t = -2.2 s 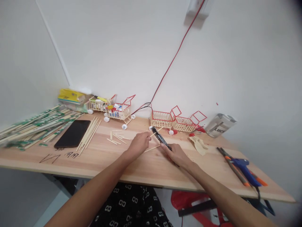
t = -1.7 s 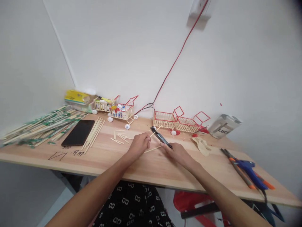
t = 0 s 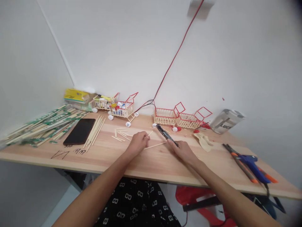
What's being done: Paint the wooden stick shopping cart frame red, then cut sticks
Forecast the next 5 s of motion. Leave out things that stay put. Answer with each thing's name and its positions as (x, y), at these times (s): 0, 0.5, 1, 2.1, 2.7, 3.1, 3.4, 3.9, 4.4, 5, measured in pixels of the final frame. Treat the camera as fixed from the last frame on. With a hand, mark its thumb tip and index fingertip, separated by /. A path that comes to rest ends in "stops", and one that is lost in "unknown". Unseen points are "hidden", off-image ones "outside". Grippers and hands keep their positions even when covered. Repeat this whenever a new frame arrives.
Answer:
black cutting pliers: (167, 136) (180, 131) (183, 131) (182, 129) (167, 123) (161, 130) (160, 130) (167, 121) (177, 127) (170, 139)
short wooden stick: (149, 134) (158, 142) (149, 127) (148, 134) (159, 147) (159, 142) (158, 141) (158, 147) (154, 135) (153, 135)
short wooden stick: (155, 145) (161, 144) (153, 130) (154, 132) (167, 146) (166, 141) (164, 141) (165, 145) (163, 129) (161, 130)
left hand: (147, 138)/(149, 143) (153, 146)/(154, 147) (152, 129)/(153, 128) (155, 136)/(151, 136) (170, 145)/(165, 145) (163, 143)/(164, 146) (161, 144)/(162, 148) (166, 141)/(164, 144) (158, 137)/(157, 142) (151, 138)/(150, 148)
right hand: (167, 140)/(175, 152) (181, 134)/(176, 146) (185, 134)/(178, 146) (178, 134)/(176, 144) (161, 132)/(165, 137) (163, 135)/(166, 138) (164, 136)/(166, 139) (162, 130)/(165, 136) (173, 133)/(174, 142) (174, 141)/(175, 156)

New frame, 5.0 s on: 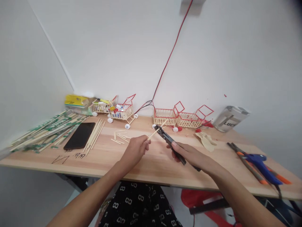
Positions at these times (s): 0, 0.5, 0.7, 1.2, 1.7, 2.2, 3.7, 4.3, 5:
black cutting pliers: (168, 140) (166, 140) (165, 140) (161, 138) (158, 137) (156, 139) (156, 138) (155, 138) (171, 131)
short wooden stick: (151, 137) (150, 138) (150, 138) (150, 137) (148, 136) (147, 139) (147, 139) (145, 139) (140, 141)
short wooden stick: (155, 132) (154, 134) (154, 134) (153, 134) (152, 134) (150, 137) (149, 137) (147, 138) (141, 141)
left hand: (149, 140)/(148, 150) (146, 142)/(146, 150) (144, 144)/(146, 149) (141, 145)/(145, 147) (140, 145)/(143, 146) (139, 147)/(143, 148) (138, 148)/(143, 147) (138, 148)/(142, 146) (144, 138)/(144, 141)
right hand: (172, 142)/(174, 158) (168, 143)/(167, 152) (167, 144)/(168, 155) (163, 142)/(169, 157) (160, 141)/(168, 154) (158, 141)/(167, 155) (158, 141)/(168, 156) (157, 141)/(166, 154) (175, 134)/(170, 148)

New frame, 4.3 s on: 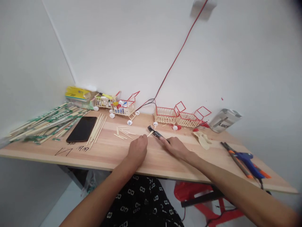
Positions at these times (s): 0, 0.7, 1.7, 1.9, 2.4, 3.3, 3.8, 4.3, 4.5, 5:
black cutting pliers: (157, 135) (173, 129) (177, 128) stops
short wooden stick: (149, 135) (144, 136) (151, 133) (149, 133) (149, 127) (146, 132) stops
short wooden stick: (150, 134) (151, 136) (168, 133) (165, 133) (161, 127) (163, 133) stops
wooden stick: hidden hidden hidden hidden hidden hidden (100, 132) (107, 133) (126, 137) (137, 127)
long wooden stick: hidden hidden hidden hidden hidden hidden (103, 134) (112, 135) (130, 141) (143, 144)
left hand: (141, 143)/(145, 142) (148, 134)/(147, 137) (154, 136)/(154, 137) (152, 134)/(152, 135) (146, 130)/(146, 131) (100, 128)/(99, 128) (103, 130)/(101, 128) (108, 129)/(105, 133) (127, 133)/(124, 136) (137, 129)/(134, 131)
right hand: (160, 138)/(167, 150) (177, 132)/(171, 144) (181, 130)/(172, 141) stops

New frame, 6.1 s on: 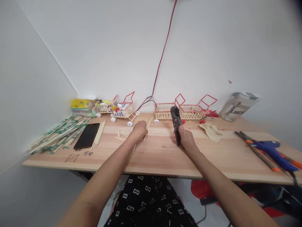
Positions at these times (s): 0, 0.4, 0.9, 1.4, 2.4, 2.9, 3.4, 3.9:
black cutting pliers: (176, 123) (176, 123) (175, 125) (159, 125) (165, 123) stops
short wooden stick: (145, 134) (141, 131) (144, 131) (133, 118) (143, 128) (143, 126) (145, 123) (146, 123)
wooden stick: (147, 128) (141, 121) (142, 126) (127, 114) (141, 121) stops
left hand: (143, 133)/(145, 129) (140, 131)/(142, 129) (143, 133)/(141, 134) (138, 123)/(136, 121) (145, 133)/(145, 134) (147, 132)/(146, 132) (148, 125)/(148, 124) (149, 125)/(149, 124)
right hand: (180, 127)/(174, 137) (180, 127)/(174, 136) (179, 123)/(170, 137) (163, 120)/(156, 134) (160, 125)/(157, 131) (157, 127)/(156, 133) (155, 131)/(155, 134) (155, 131)/(156, 136)

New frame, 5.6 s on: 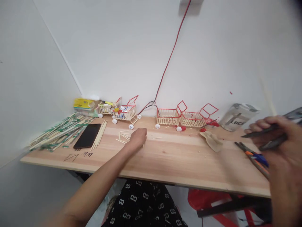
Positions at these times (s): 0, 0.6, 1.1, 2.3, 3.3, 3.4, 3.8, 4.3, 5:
black cutting pliers: (278, 129) (173, 138) (165, 144) (181, 133) (175, 144) (175, 145) (175, 145) (174, 146) (170, 146)
short wooden stick: (144, 143) (144, 132) stops
short wooden stick: hidden (157, 129) (152, 133) (154, 143) (155, 156) (155, 156) (154, 155) (153, 155) (151, 157)
wooden stick: (270, 104) (155, 125) (151, 129) (155, 133) (159, 148) (160, 148) (159, 149) (158, 149) (156, 150)
left hand: (144, 137)/(146, 137) (163, 135)/(166, 134) (155, 131)/(158, 133) (160, 137)/(159, 141) (164, 152)/(164, 157) (164, 152)/(164, 157) (164, 153)/(163, 157) (164, 153)/(162, 158) (160, 155)/(159, 159)
right hand: (266, 118)/(273, 125) (161, 143)/(164, 154) (156, 149)/(159, 159) (178, 137)/(176, 145) (179, 147)/(184, 160) (179, 149)/(185, 160) (178, 151)/(186, 161) (176, 150)/(186, 161) (173, 152)/(182, 162)

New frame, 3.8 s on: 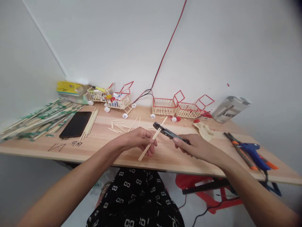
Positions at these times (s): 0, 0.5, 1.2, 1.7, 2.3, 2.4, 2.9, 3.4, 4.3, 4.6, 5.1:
black cutting pliers: (170, 135) (168, 135) (164, 136) (162, 137) (172, 126) (173, 125) (177, 125) stops
short wooden stick: (148, 145) (147, 145) (145, 146) (142, 147) (142, 129) (144, 125) (142, 127) (129, 130) (124, 128) (128, 127) (129, 129)
wooden stick: (153, 139) (152, 139) (150, 140) (148, 141) (144, 129) (146, 125) (146, 131) stops
long wooden stick: (133, 124) (133, 124) (133, 124) (133, 124) hidden hidden hidden (129, 131) (131, 124) (133, 122) (133, 119)
left hand: (159, 143)/(157, 147) (158, 143)/(155, 147) (154, 145)/(152, 149) (152, 146)/(149, 148) (151, 127)/(146, 129) (151, 122)/(148, 125) (144, 126)/(142, 128) (129, 130)/(126, 131) (127, 128)/(125, 131) (133, 128)/(128, 131) (135, 128)/(133, 125)
right hand: (173, 140)/(179, 150) (171, 140)/(179, 150) (167, 142)/(175, 151) (164, 142)/(175, 151) (174, 128)/(176, 143) (177, 127)/(174, 140) stops

